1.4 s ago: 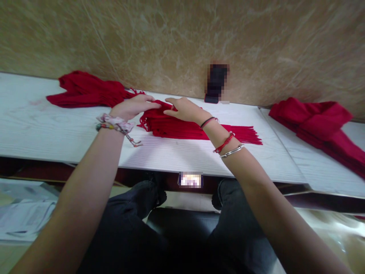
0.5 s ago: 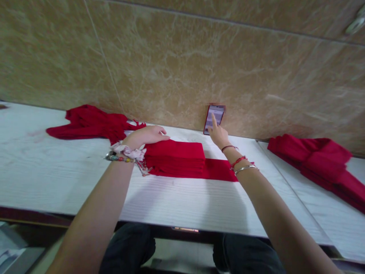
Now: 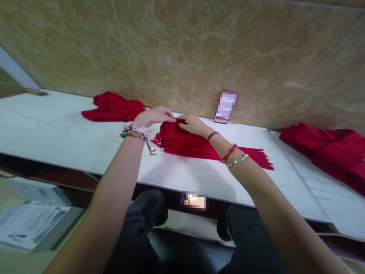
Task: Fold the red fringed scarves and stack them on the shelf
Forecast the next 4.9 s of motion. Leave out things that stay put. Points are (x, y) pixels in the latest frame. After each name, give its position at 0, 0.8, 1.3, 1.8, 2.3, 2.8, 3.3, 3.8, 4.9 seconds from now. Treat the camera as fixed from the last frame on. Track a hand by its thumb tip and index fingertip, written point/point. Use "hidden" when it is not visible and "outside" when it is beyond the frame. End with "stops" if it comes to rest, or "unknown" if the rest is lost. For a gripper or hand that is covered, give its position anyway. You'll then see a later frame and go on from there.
red fringed scarf: (191, 143) (197, 142) (207, 143) (208, 143) (217, 147) (214, 144) (213, 147) (195, 136) (198, 140)
left hand: (176, 121)/(174, 124) (201, 118)/(200, 116) (203, 123)/(197, 119) (189, 141)/(194, 127) (216, 152)/(224, 138) (213, 134)/(218, 136) (211, 143)/(210, 145) (213, 152)/(216, 152) (222, 159)/(226, 150)
right hand: (180, 124)/(175, 122) (211, 109)/(210, 115) (246, 127)/(243, 124) (248, 144)/(245, 140) (242, 143)/(239, 140) (237, 144)/(234, 141) (234, 145)/(232, 140) (231, 147)/(229, 142) (236, 152)/(232, 139)

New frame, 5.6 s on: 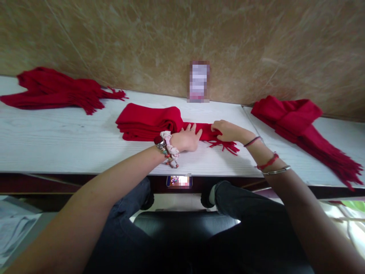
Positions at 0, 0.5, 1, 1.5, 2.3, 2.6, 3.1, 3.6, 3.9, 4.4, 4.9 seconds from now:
right hand: (217, 136)/(211, 136) (222, 136)/(219, 137) (240, 132)/(239, 135) (237, 131)/(231, 133) (240, 126)/(236, 131) (221, 138)/(218, 143) (221, 137)/(218, 143) unknown

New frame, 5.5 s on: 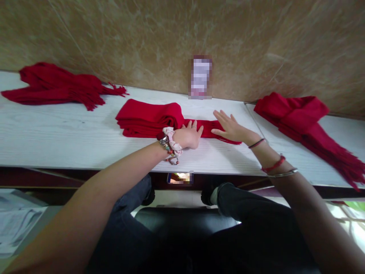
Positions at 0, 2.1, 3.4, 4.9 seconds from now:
red fringed scarf: (170, 118) (194, 123) (195, 123) (162, 124)
right hand: (212, 130)/(212, 114) (219, 132)/(215, 122) (213, 131)/(208, 122) (220, 132)/(214, 123)

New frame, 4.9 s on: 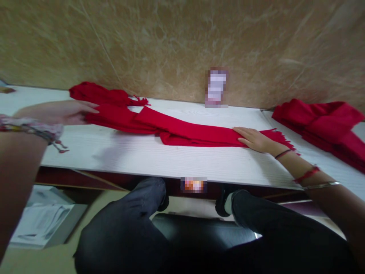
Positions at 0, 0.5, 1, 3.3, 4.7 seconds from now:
red fringed scarf: (180, 131) (174, 133) (177, 133) (168, 134) (177, 137)
right hand: (238, 139)/(231, 130) (246, 137)/(239, 128) (232, 145)/(225, 134) (193, 147)/(186, 137) (206, 147)/(199, 138)

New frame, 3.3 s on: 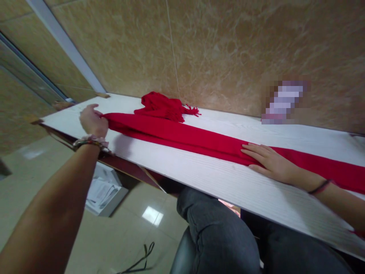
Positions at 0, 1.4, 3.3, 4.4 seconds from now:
red fringed scarf: (220, 146) (230, 151) (237, 156) (232, 154)
right hand: (249, 166)/(239, 152) (266, 170)/(256, 157) (265, 172)/(250, 165) (259, 165)/(241, 156)

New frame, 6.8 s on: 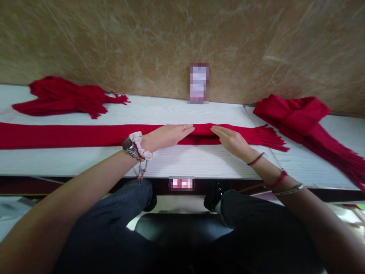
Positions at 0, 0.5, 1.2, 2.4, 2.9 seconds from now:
left hand: (179, 134)/(195, 131) (180, 141)/(195, 137) (168, 147)/(197, 140) (206, 147)/(213, 138) (206, 146)/(214, 138)
right hand: (220, 137)/(208, 132) (219, 142)/(209, 138) (221, 143)/(211, 141) (238, 145)/(225, 138) (271, 143)/(257, 134)

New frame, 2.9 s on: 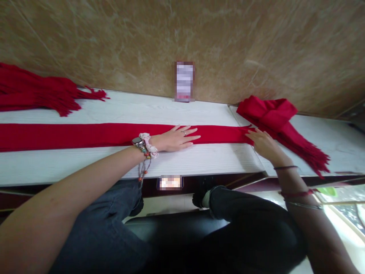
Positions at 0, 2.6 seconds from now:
right hand: (251, 140)/(240, 132) (258, 129)/(258, 130)

